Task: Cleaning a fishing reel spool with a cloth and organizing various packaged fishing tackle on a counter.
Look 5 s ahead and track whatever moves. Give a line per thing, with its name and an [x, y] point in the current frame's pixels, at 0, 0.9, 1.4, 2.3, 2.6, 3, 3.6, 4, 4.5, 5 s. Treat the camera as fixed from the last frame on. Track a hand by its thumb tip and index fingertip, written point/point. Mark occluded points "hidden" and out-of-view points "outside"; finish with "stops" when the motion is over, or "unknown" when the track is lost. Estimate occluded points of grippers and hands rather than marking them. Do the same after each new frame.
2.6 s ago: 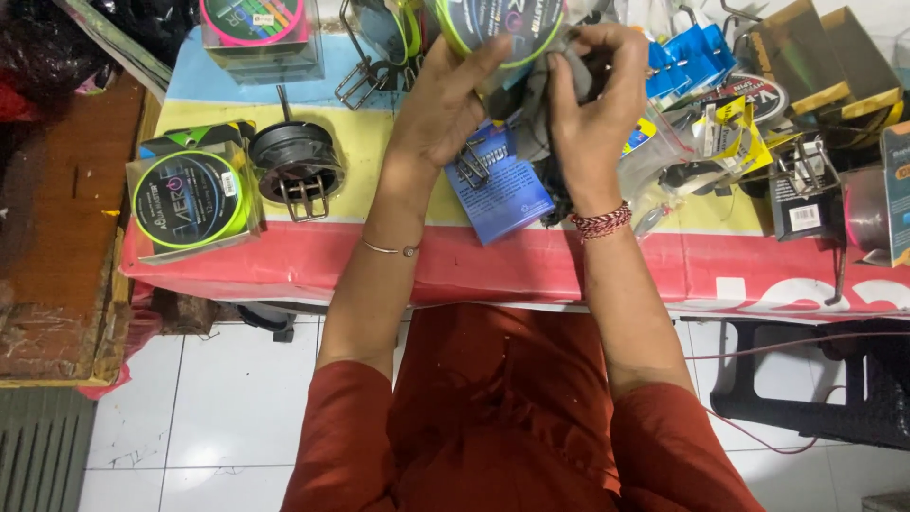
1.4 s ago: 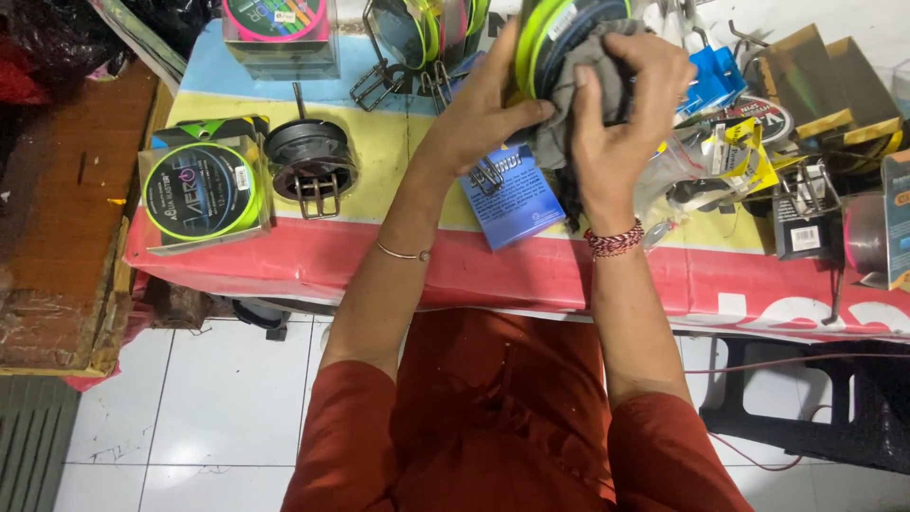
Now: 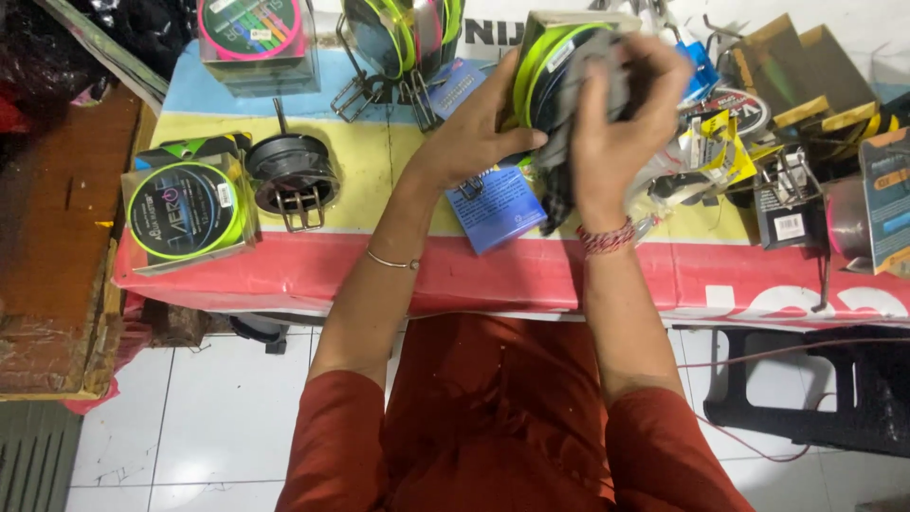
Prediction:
boxed neon green fishing line spool: [562, 74] [555, 70] [551, 69] [540, 47] [546, 50] [536, 33] [546, 39] [557, 56] [555, 57] [557, 66]
grey checked cloth: [583, 107] [584, 110] [573, 101] [570, 103] [572, 101] [535, 117] [545, 109] [567, 100] stops
left hand: [551, 134]/[535, 43] [540, 129]/[540, 45] [539, 129]/[539, 50] [522, 96]/[520, 31] [506, 62]/[484, 32] [487, 48]/[469, 22] [491, 50]/[482, 21] [511, 62]/[499, 31] [505, 55]/[511, 25] [508, 55]/[517, 26]
right hand: [598, 59]/[629, 39] [607, 57]/[630, 41] [580, 68]/[594, 51] [582, 66]/[594, 54] [585, 58]/[600, 46] [539, 81]/[547, 63] [548, 77]/[559, 66] [590, 59]/[598, 47] [579, 60]/[594, 49] [594, 61]/[615, 45]

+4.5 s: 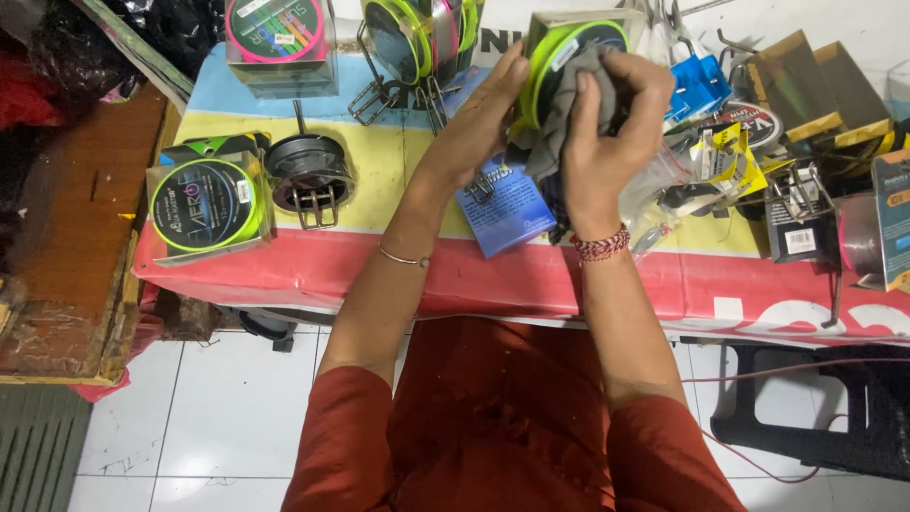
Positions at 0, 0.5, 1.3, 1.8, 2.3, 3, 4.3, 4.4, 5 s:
boxed neon green fishing line spool: [569, 68] [570, 77] [563, 95] [557, 85] [560, 71] [560, 81] [541, 55] [529, 59] [515, 48]
grey checked cloth: [576, 107] [581, 109] [594, 114] [582, 103] [567, 105] [594, 107] [550, 108] [577, 109] [558, 104]
left hand: [520, 64]/[526, 36] [523, 64]/[533, 37] [535, 77]/[542, 54] [486, 54]/[565, 46] [536, 63]/[558, 43] [519, 51]/[516, 30] [494, 41]/[473, 28] [477, 33]/[504, 18] [454, 29]/[443, 21]
right hand: [593, 71]/[607, 62] [607, 73]/[628, 58] [622, 66]/[645, 49] [590, 77]/[607, 63] [574, 87]/[573, 70] [623, 68]/[623, 57] [559, 88]/[553, 78] [594, 71]/[592, 62] [568, 87]/[566, 79]

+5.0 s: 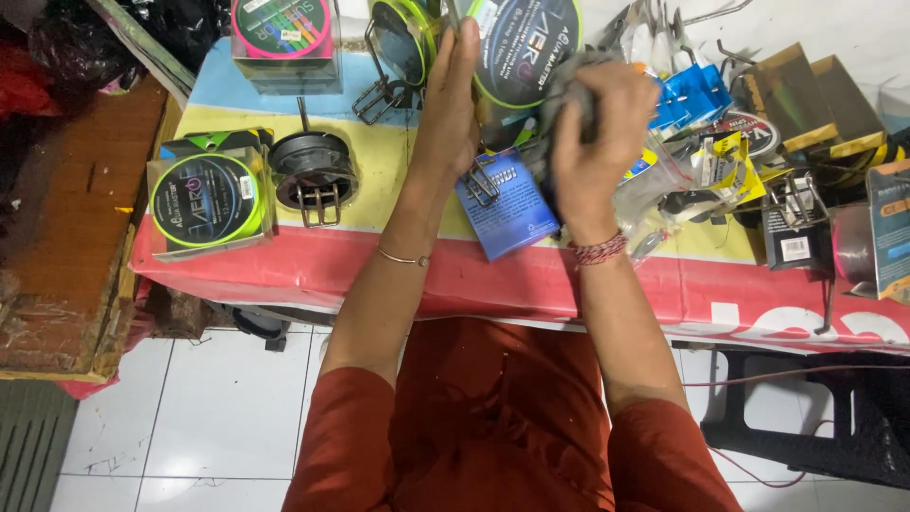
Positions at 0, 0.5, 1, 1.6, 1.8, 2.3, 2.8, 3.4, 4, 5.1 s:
boxed neon green fishing line spool: [523, 54] [526, 53] [547, 55] [559, 80] [565, 86] [568, 74] [573, 75] [570, 72] [560, 108] [533, 50]
grey checked cloth: [566, 111] [562, 115] [539, 123] [583, 112] [593, 108] [566, 111] [553, 120] [560, 120] [590, 111] [526, 132]
left hand: [465, 33]/[451, 25] [469, 31]/[454, 18] [501, 49]/[480, 34] [526, 62]/[511, 32] [531, 64]/[519, 32] [530, 67]/[519, 39] [530, 63]/[531, 42] [531, 61]/[570, 48] [554, 81]/[578, 52] [466, 26]/[482, 11]
right hand: [576, 94]/[574, 86] [567, 96]/[559, 85] [538, 115]/[528, 102] [596, 85]/[594, 74] [616, 83]/[612, 78] [572, 96]/[570, 82] [562, 101]/[558, 91] [563, 95]/[565, 86] [618, 71]/[618, 66] [530, 117]/[521, 111]

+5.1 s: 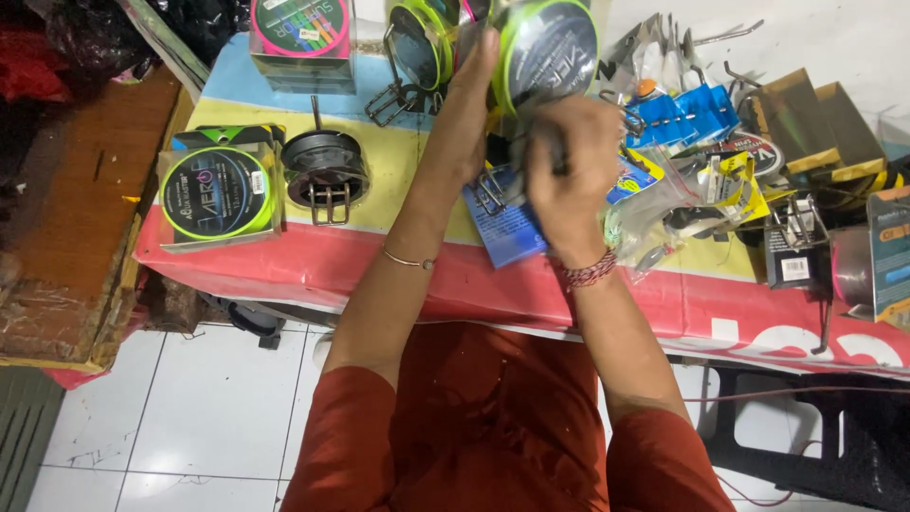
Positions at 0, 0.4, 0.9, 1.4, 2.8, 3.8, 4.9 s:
boxed neon green fishing line spool: [549, 60] [553, 67] [565, 82] [571, 106] [553, 112] [575, 124] [420, 312]
grey checked cloth: [540, 139] [569, 128] [594, 125] [601, 129] [609, 160] [591, 211] [627, 287]
left hand: [487, 33]/[499, 20] [490, 38]/[499, 27] [527, 59]/[505, 34] [563, 81]/[575, 51] [531, 66]/[547, 42] [551, 79]/[589, 91] [384, 290]/[370, 242]
right hand: [545, 125]/[537, 119] [580, 108]/[577, 104] [611, 90]/[609, 89] [612, 92]/[613, 87] [642, 92]/[650, 85] [616, 108]/[624, 98] [571, 267]/[570, 258]

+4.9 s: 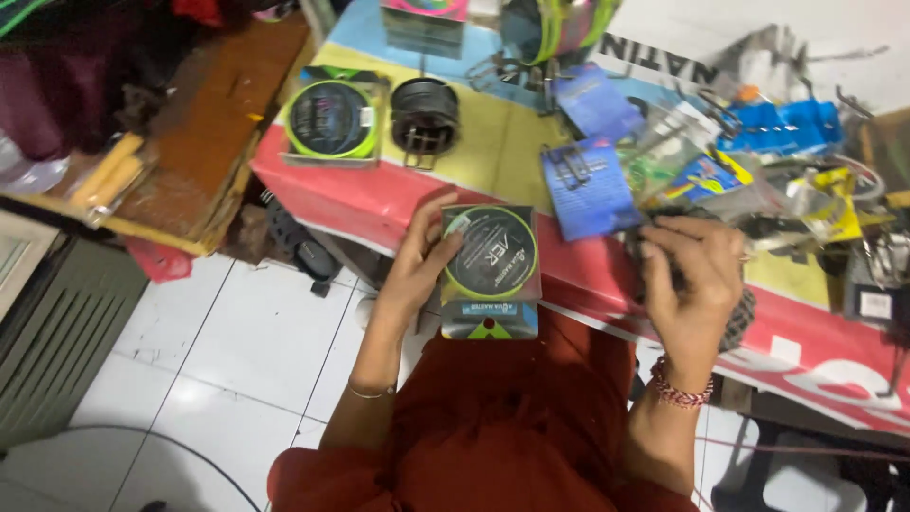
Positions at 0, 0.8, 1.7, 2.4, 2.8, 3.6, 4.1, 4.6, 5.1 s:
boxed neon green fishing line spool: [491, 263] [490, 272] [433, 233] [522, 225] [564, 240] [566, 249] [575, 264] [567, 262] [566, 256]
grey checked cloth: [690, 277] [708, 279] stops
metal display hook: [491, 68] [491, 68] [489, 81] [631, 263] [627, 269] [615, 277] [598, 259] [580, 244] [566, 231]
left hand: [465, 236]/[458, 194] [427, 283]/[417, 214] [425, 251]/[407, 244] [515, 249]/[496, 206] [555, 266]/[554, 220] [542, 276]/[548, 242] [533, 288]/[568, 243] [580, 254]/[576, 224] [553, 219]/[555, 213]
right hand: [642, 240]/[642, 232] [502, 288]/[505, 243] [506, 75]/[492, 61] [616, 258]/[610, 245] [644, 288]/[614, 269] [629, 288]/[615, 269] [630, 262]/[630, 239] [623, 259]/[608, 237] [606, 280]/[627, 236]

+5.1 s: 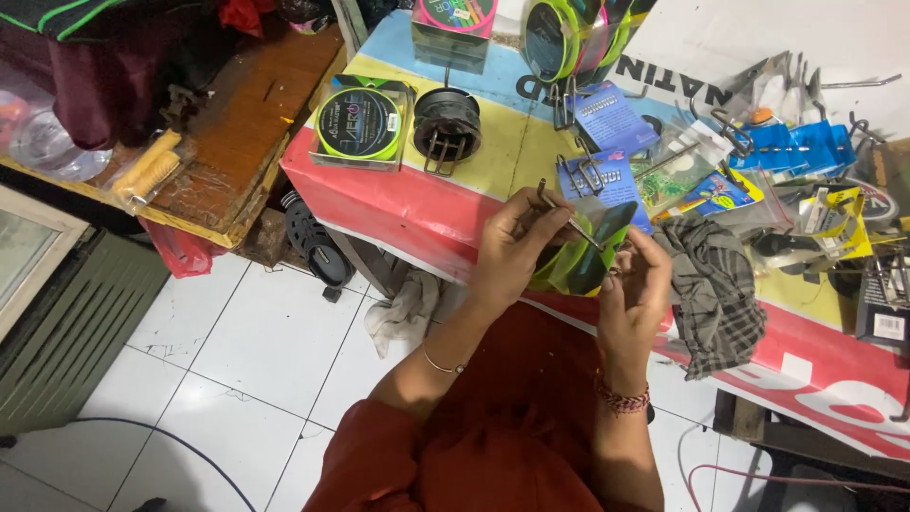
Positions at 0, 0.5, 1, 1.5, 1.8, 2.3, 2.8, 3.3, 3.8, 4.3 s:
boxed neon green fishing line spool: [576, 253] [567, 248] [569, 252] [571, 266] [578, 273] [591, 278] [621, 273] [628, 271] [631, 272] [622, 281]
metal display hook: [577, 228] [581, 225] [581, 233] [575, 244] [591, 252] [593, 258] [611, 255] [610, 248] [611, 247] [616, 264]
boxed neon green fishing line spool: [360, 124] [360, 124] [368, 156] [483, 236] [495, 251] [528, 273] [566, 280] [566, 274] [568, 275] [571, 284]
boxed neon green fishing line spool: hidden hidden [373, 119] [373, 119] [373, 119] [373, 119] [373, 119] [377, 114] [379, 157] [534, 255]
left hand: [564, 213]/[567, 208] [417, 115]/[332, 67] [382, 166]/[338, 117] [454, 251]/[492, 182] [459, 278]/[502, 200] [517, 337]/[538, 243] [529, 267]/[523, 202] [420, 157]/[365, 78] [378, 191]/[362, 132] [491, 315]/[511, 230]
right hand: [615, 280]/[638, 238] [622, 274]/[644, 244] [619, 284]/[650, 251] [619, 287]/[647, 251] [634, 292]/[658, 254] [635, 295]/[658, 255] [659, 297]/[680, 255] [659, 290]/[678, 251] [659, 290]/[679, 250] [655, 298]/[679, 262]

